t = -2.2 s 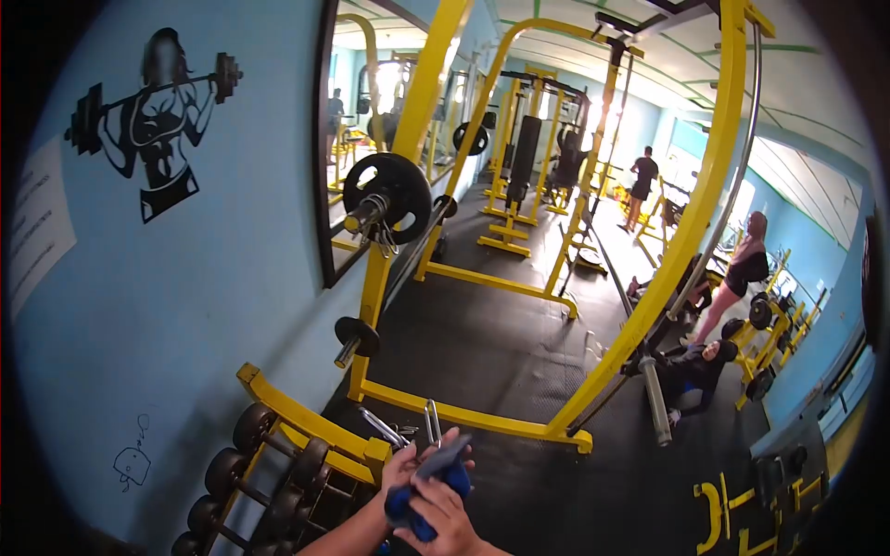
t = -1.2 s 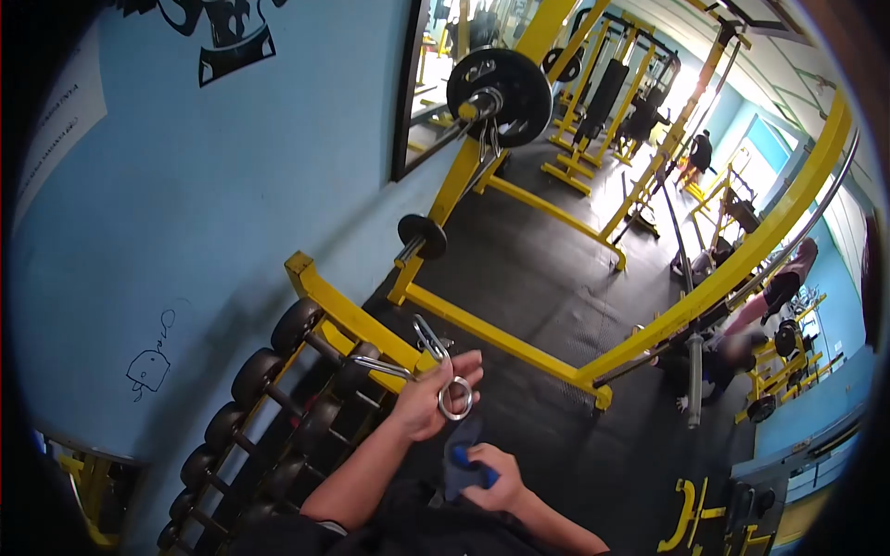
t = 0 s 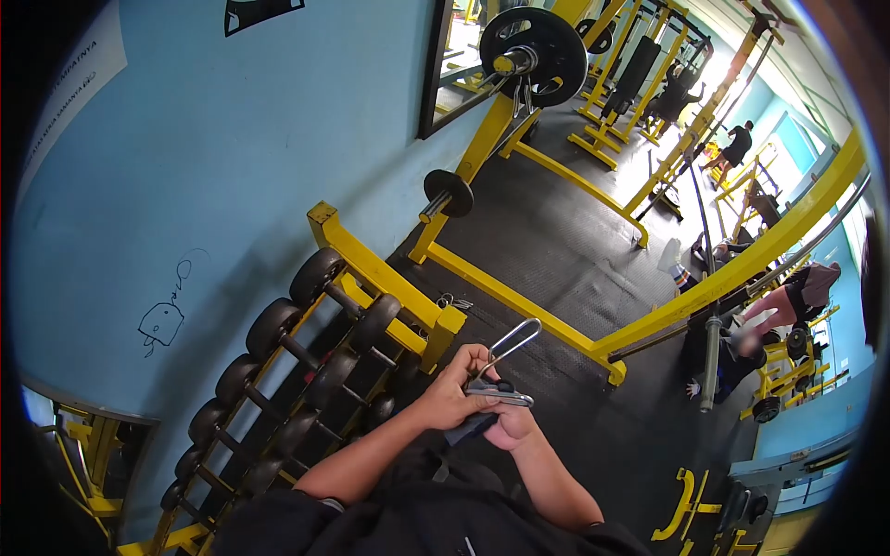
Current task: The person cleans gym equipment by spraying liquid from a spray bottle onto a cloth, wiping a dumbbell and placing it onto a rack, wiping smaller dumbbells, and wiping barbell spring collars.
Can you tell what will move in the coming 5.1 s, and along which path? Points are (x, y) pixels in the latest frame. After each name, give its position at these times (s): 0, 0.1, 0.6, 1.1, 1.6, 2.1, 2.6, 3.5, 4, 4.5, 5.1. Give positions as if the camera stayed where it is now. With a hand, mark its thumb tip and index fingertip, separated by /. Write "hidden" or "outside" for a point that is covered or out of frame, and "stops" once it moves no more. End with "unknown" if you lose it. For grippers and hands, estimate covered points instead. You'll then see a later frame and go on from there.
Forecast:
blue and grey cloth: (476, 420) (487, 419) (478, 407) (533, 399) (502, 374) (536, 369) (495, 391) (464, 407) (490, 439) (468, 411) (474, 401)
chrome spring collar: (498, 370) (497, 362) (492, 368) (472, 366) (478, 394) (470, 400) (479, 370) (488, 377) (494, 402) (502, 377) (468, 351)
left hand: (497, 400)/(491, 358) (489, 391)/(488, 354) (469, 364)/(495, 360) (453, 356)/(480, 356) (470, 403)/(467, 381) (473, 424)/(460, 391) (476, 413)/(465, 366) (463, 414)/(478, 345) (468, 436)/(494, 381) (473, 432)/(487, 364) (446, 392)/(461, 357)
right hand: (482, 398)/(473, 379) (504, 394)/(488, 380) (476, 405)/(480, 388) (544, 406)/(555, 385) (506, 374)/(514, 363) (543, 357)/(546, 352) (490, 396)/(493, 375) (473, 424)/(479, 390) (501, 450)/(498, 430) (478, 435)/(483, 403) (467, 437)/(459, 411)

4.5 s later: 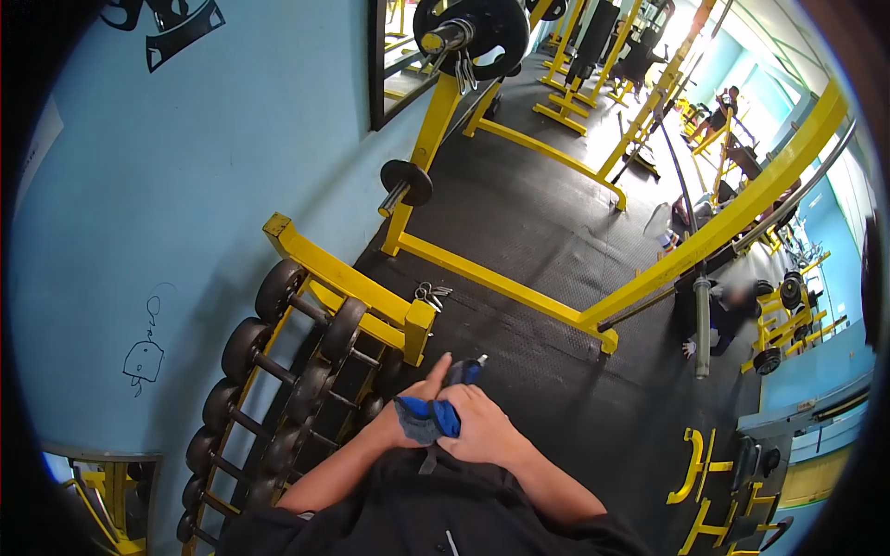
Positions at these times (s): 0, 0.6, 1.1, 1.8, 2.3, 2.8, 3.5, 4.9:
blue and grey cloth: (432, 413) (440, 401) (411, 449) (409, 454) (408, 452) (507, 343) (460, 143) (469, 192)
chrome spring collar: (466, 373) (425, 349) (386, 343) (373, 367) (402, 342) (457, 278) (433, 87) (454, 56)
left hand: (444, 433)/(447, 361) (406, 395)/(421, 356) (381, 346)/(395, 335) (372, 369)/(376, 356) (402, 380)/(401, 356) (424, 285)/(449, 276) (428, 106)/(415, 63) (460, 69)/(432, 55)
right hand: (446, 437)/(447, 403) (436, 440)/(426, 412) (437, 456)/(422, 432) (432, 474)/(420, 446) (411, 437)/(416, 405) (491, 321)/(501, 301) (440, 122)/(457, 131) (455, 161)/(466, 161)

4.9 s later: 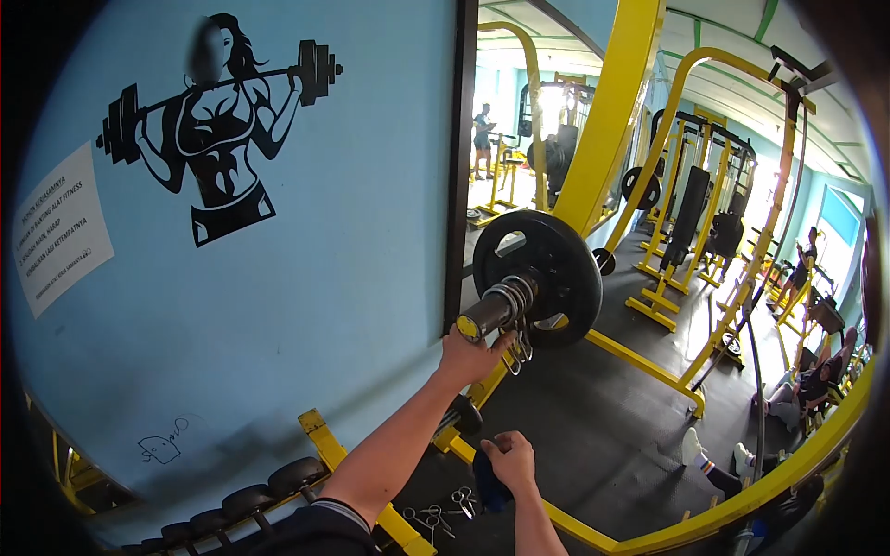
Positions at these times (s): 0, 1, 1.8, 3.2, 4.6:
blue and grey cloth: (491, 478) outside (441, 523) (442, 523) outside
chrome spring collar: (509, 320) hidden hidden hidden (490, 352)
chrome spring collar: (463, 500) (463, 500) (463, 500) (480, 511) outside
left hand: (511, 342)/(486, 313) outside/(386, 552) (438, 527)/(435, 518) (439, 527)/(434, 519) outside
right hand: (486, 443)/(502, 440) outside (469, 527)/(471, 529) (487, 519)/(488, 520) outside

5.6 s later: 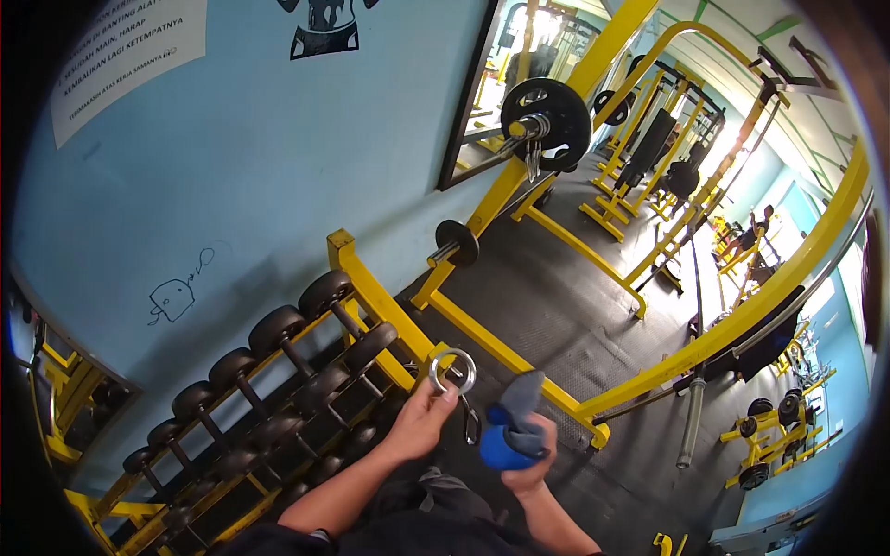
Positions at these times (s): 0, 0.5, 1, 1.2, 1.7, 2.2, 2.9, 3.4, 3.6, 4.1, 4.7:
blue and grey cloth: (510, 428) (473, 427) (493, 455) (491, 422) (475, 475) (498, 425) (464, 439) (502, 431) (508, 422) (485, 438) (496, 405)
chrome spring collar: (455, 388) (462, 386) (462, 371) (480, 375) (453, 374) (450, 374) (474, 393) (475, 416) (473, 427) (462, 422) (466, 398)
left hand: (454, 396)/(456, 394) (464, 400)/(462, 392) (443, 374)/(461, 379) (459, 371)/(471, 373) (466, 371)/(462, 361) (459, 419)/(488, 388) (470, 361)/(470, 347) (480, 366)/(495, 363) (481, 375)/(498, 376) (473, 375)/(485, 374) (480, 377)/(479, 372)
right hand: (495, 441)/(511, 423) (467, 418)/(477, 403) (506, 435)/(480, 422) (481, 432)/(482, 401) (473, 470)/(477, 455) (485, 439)/(489, 405) (447, 441)/(453, 425) (491, 449)/(498, 411) (499, 445)/(505, 413) (497, 438)/(500, 413) (491, 421)/(492, 416)

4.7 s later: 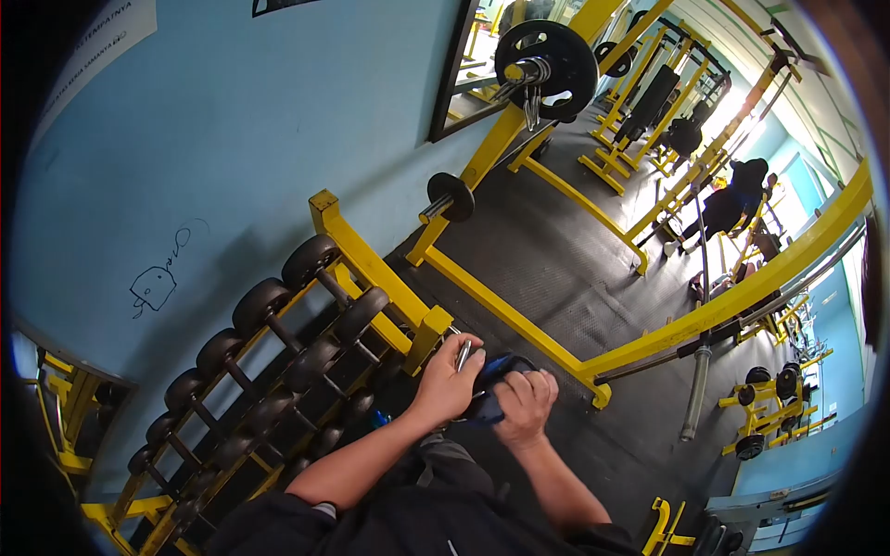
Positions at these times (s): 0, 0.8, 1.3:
blue and grey cloth: (496, 386) (462, 419) (467, 418)
chrome spring collar: (463, 381) (453, 358) (446, 361)
left hand: (479, 355)/(477, 349) (443, 324)/(435, 328) (427, 328)/(424, 339)
right hand: (491, 405)/(492, 398) (444, 437)/(461, 405) (463, 437)/(460, 401)

